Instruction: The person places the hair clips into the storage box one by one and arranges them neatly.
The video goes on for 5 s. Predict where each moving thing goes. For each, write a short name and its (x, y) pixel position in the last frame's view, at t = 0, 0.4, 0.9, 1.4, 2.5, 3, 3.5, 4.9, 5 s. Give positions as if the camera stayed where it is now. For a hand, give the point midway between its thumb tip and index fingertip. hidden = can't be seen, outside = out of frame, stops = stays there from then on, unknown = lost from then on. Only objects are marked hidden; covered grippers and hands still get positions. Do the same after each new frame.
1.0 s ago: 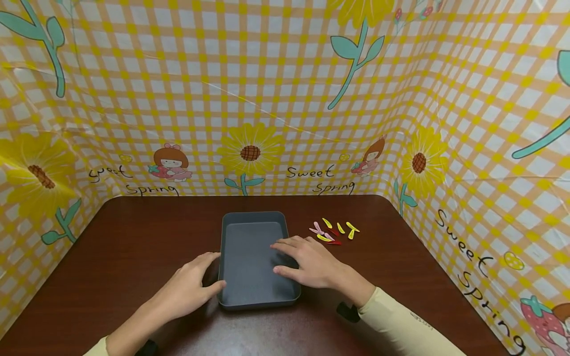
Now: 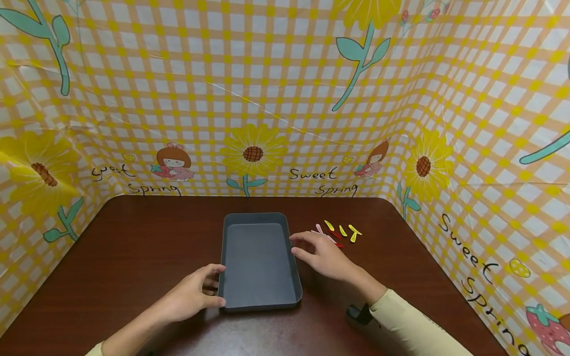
right hand: (305, 245) (315, 239) (326, 235) (341, 235) (352, 243) stops

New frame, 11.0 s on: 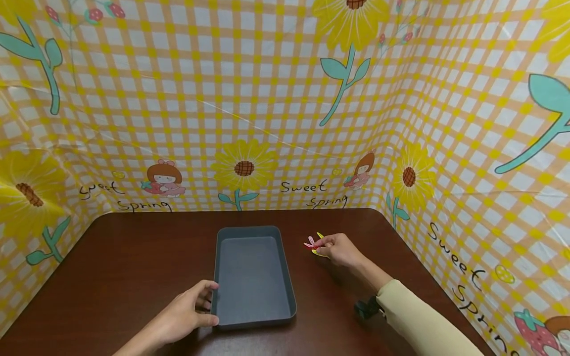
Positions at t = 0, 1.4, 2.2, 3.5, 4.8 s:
red hair clip: (312, 247) (267, 235) (249, 233) (228, 239) (228, 241)
right hand: (330, 248) (288, 233) (270, 231) (251, 236) (251, 240)

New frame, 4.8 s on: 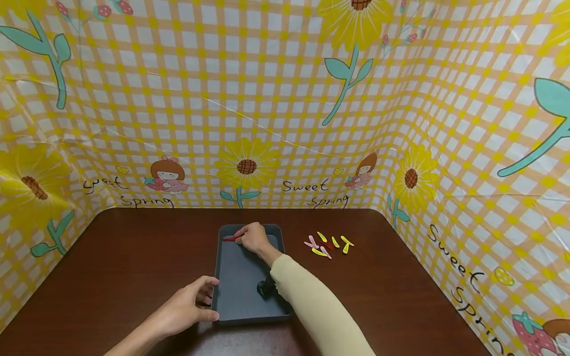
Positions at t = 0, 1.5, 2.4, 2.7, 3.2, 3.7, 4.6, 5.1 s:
right hand: (252, 238) (254, 235) (273, 227) (281, 228) (302, 225) (317, 226) (341, 229) (352, 231)

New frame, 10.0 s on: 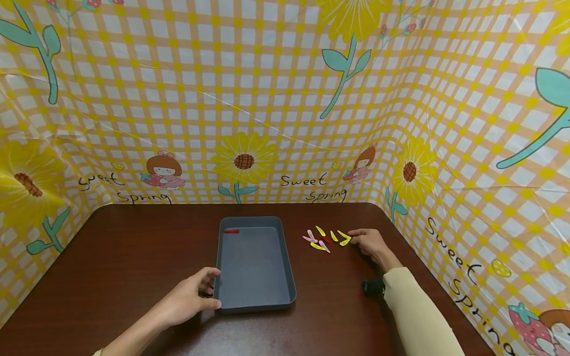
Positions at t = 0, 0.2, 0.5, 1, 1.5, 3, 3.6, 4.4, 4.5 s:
yellow hair clip: (344, 234) (344, 234) (343, 235) (343, 234) (344, 234) (343, 231) (334, 225) (315, 216) (312, 215)
right hand: (363, 235) (362, 235) (362, 234) (361, 235) (362, 235) (361, 232) (353, 225) (334, 216) (331, 215)

